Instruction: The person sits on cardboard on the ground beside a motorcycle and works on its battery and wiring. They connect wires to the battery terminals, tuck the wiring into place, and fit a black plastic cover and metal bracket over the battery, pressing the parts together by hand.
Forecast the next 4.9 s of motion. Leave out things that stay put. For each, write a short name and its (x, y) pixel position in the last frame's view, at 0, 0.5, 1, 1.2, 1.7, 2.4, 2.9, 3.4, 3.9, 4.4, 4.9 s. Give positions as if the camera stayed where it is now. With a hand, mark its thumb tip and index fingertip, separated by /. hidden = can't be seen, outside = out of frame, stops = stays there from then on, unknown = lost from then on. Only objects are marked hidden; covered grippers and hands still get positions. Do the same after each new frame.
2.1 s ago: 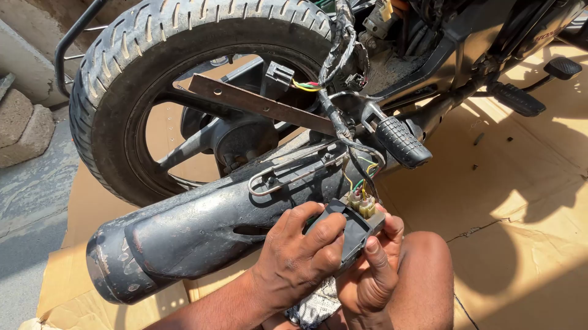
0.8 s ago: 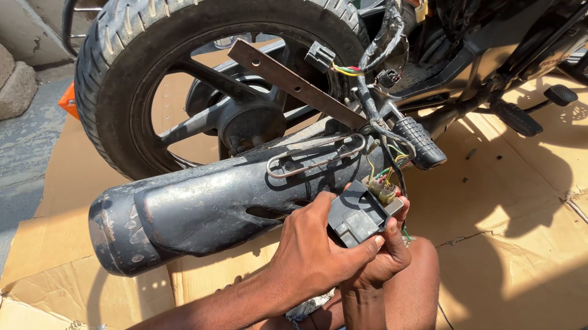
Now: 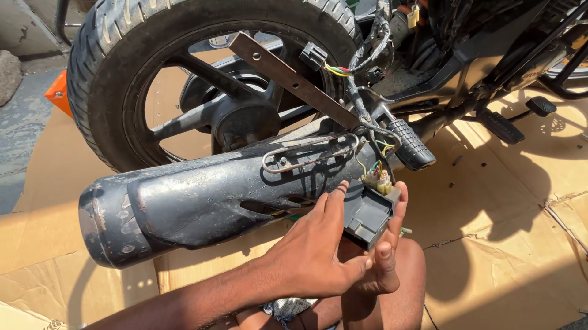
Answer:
black CDI ignition module with rubber sleeve: (369, 217) (368, 227) (373, 223) (376, 220) (371, 221) (379, 231) (379, 230) (378, 222) (384, 230) (380, 229) (374, 236)
taped wiring harness with connectors: (360, 108) (352, 114) (356, 112) (355, 110) (349, 112) (366, 116) (367, 117) (357, 114) (362, 121) (350, 121) (348, 119)
left hand: (366, 264)/(335, 183) (346, 261)/(350, 207) (349, 256)/(352, 193) (353, 250)/(352, 191) (352, 256)/(349, 192) (355, 264)/(358, 200) (353, 256)/(355, 197) (367, 257)/(348, 202) (371, 221)/(346, 200) (365, 219)/(345, 224) (359, 217)/(336, 231)
right hand: (384, 244)/(398, 185) (399, 248)/(373, 191) (412, 250)/(371, 203) (417, 241)/(384, 209) (411, 235)/(369, 185) (421, 239)/(379, 194) (422, 235)/(381, 193) (417, 250)/(376, 186) (389, 250)/(380, 189) (372, 246)/(374, 196) (356, 259)/(369, 200)

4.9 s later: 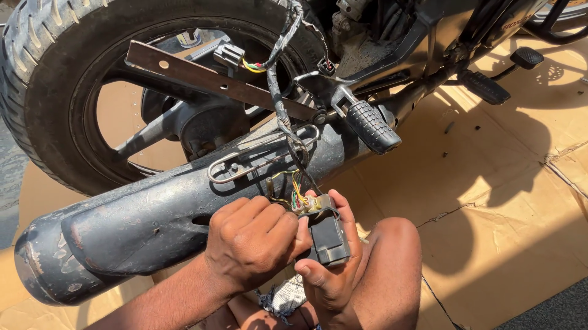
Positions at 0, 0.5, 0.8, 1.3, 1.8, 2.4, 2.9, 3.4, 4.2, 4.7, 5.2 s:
black CDI ignition module with rubber sleeve: (325, 236) (315, 233) (315, 230) (311, 230) (314, 226) (324, 221) (324, 222) (315, 226) stops
taped wiring harness with connectors: (281, 114) (265, 110) (275, 113) (287, 116) (293, 108) (299, 106) (299, 109) (297, 110) (293, 115) stops
left hand: (303, 219)/(278, 238) (296, 221)/(273, 231) (288, 225)/(275, 224) (286, 214)/(266, 220) (279, 225)/(271, 221) (277, 235)/(284, 213) (277, 226)/(285, 210) (292, 198)/(291, 198) (293, 202)/(284, 200) (298, 198)/(287, 200) (297, 197)/(289, 199)
right hand: (305, 264)/(329, 194) (291, 267)/(333, 192) (292, 262)/(337, 191) (294, 261)/(338, 189) (306, 257)/(337, 183) (324, 250)/(334, 180) (325, 252)/(333, 180) (314, 251)/(331, 184) (292, 250)/(341, 187) (290, 253)/(341, 192) (281, 240)/(341, 203)

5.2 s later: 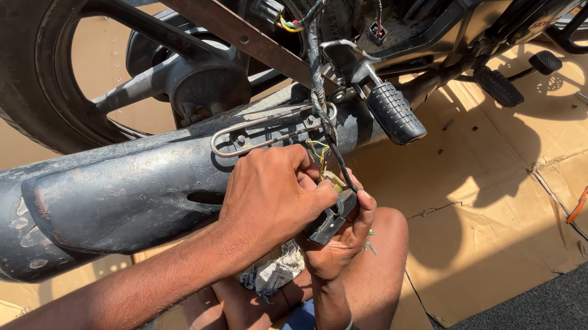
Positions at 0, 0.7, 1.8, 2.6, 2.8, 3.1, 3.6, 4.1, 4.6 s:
black CDI ignition module with rubber sleeve: (330, 218) (332, 228) (330, 231) (327, 233) (323, 237) (330, 233) (333, 233) (329, 230) (342, 217)
taped wiring harness with connectors: (318, 92) (328, 97) (311, 95) (312, 93) (313, 99) (320, 103) (325, 97) (328, 89) (334, 85)
left hand: (318, 183)/(306, 183) (339, 193)/(310, 190) (331, 198)/(334, 185) (325, 200)/(328, 187) (325, 205)/(336, 194) (310, 227)/(336, 196) (317, 213)/(323, 193) (313, 214)/(312, 195) (303, 201)/(290, 195)
right hand: (287, 225)/(358, 193) (299, 252)/(363, 203) (345, 232)/(360, 212) (363, 213)/(340, 181) (360, 215)/(333, 182) (366, 214)/(345, 188) (301, 255)/(365, 197) (300, 254)/(357, 190) (333, 248)/(367, 177)

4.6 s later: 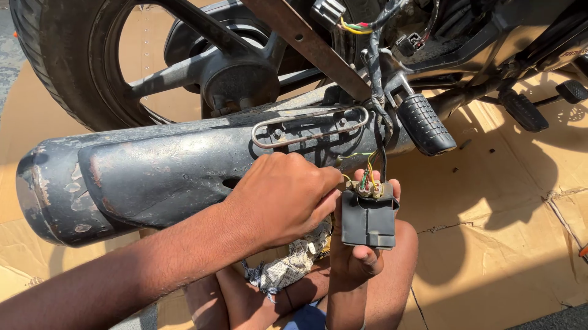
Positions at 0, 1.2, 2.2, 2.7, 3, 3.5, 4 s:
black CDI ignition module with rubber sleeve: (368, 218) (365, 231) (370, 223) (380, 221) (381, 218) (380, 213) (377, 210)
taped wiring harness with connectors: (377, 90) (378, 95) (374, 92) (377, 87) (379, 88) (366, 83) (370, 76)
left hand: (337, 198)/(323, 192) (359, 203)/(350, 193) (350, 170)/(335, 169) (344, 185)/(347, 174) (350, 190)/(348, 175) (373, 190)/(352, 172) (358, 178)/(367, 171)
right hand: (360, 247)/(395, 182) (358, 261)/(381, 191) (369, 254)/(385, 182) (389, 248)/(391, 179) (388, 246)/(393, 177) (381, 247)/(389, 184) (396, 166)/(372, 152)

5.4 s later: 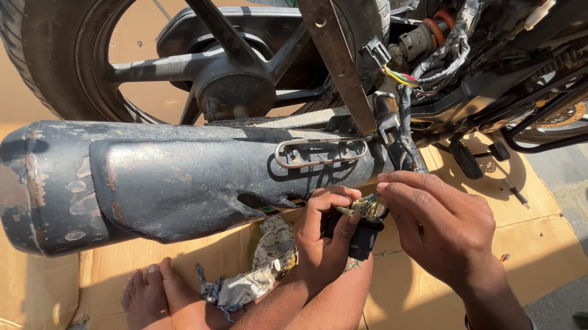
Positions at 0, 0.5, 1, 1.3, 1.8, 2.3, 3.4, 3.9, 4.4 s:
black CDI ignition module with rubber sleeve: (360, 235) (343, 226) (348, 221) (348, 220) (340, 217) (352, 216) (347, 221) (345, 220) (336, 214)
taped wiring harness with connectors: (405, 123) (413, 117) (408, 123) (413, 125) (412, 128) (419, 121) (415, 124) (411, 119) (394, 120)
left hand: (357, 212)/(346, 202) (366, 221)/(347, 207) (363, 213)/(355, 190) (363, 215)/(356, 189) (370, 217)/(331, 184) (378, 227)/(349, 184) (364, 234)/(342, 185) (361, 230)/(339, 184) (346, 218)/(330, 186)
right hand: (385, 190)/(388, 185) (397, 217)/(367, 198) (409, 216)/(374, 191) (407, 206)/(376, 188) (405, 210)/(383, 199) (390, 220)/(386, 198) (389, 228)/(374, 198) (395, 231)/(374, 201) (386, 227)/(367, 193)

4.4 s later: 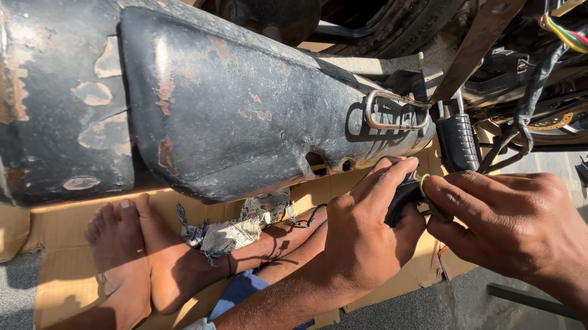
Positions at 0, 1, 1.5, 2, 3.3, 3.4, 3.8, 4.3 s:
black CDI ignition module with rubber sleeve: (403, 199) (400, 199) (390, 195) (400, 195) (412, 235) (410, 234) (410, 230) (402, 214)
taped wiring harness with connectors: (526, 106) (545, 105) (546, 107) (554, 104) (540, 116) (534, 117) stops
left hand: (411, 205)/(409, 165) (417, 200)/(403, 160) (409, 207)/(390, 194) (414, 211)/(398, 194) (418, 198)/(420, 181) (419, 198)/(418, 180) (414, 194)/(420, 179) (388, 210)/(403, 164)
right hand: (431, 221)/(431, 180) (437, 215)/(434, 178) (433, 209)/(438, 176) (433, 206)/(452, 191) (473, 200)/(479, 187) (469, 197)/(474, 183) (467, 194)/(469, 180) (469, 192)/(472, 177)

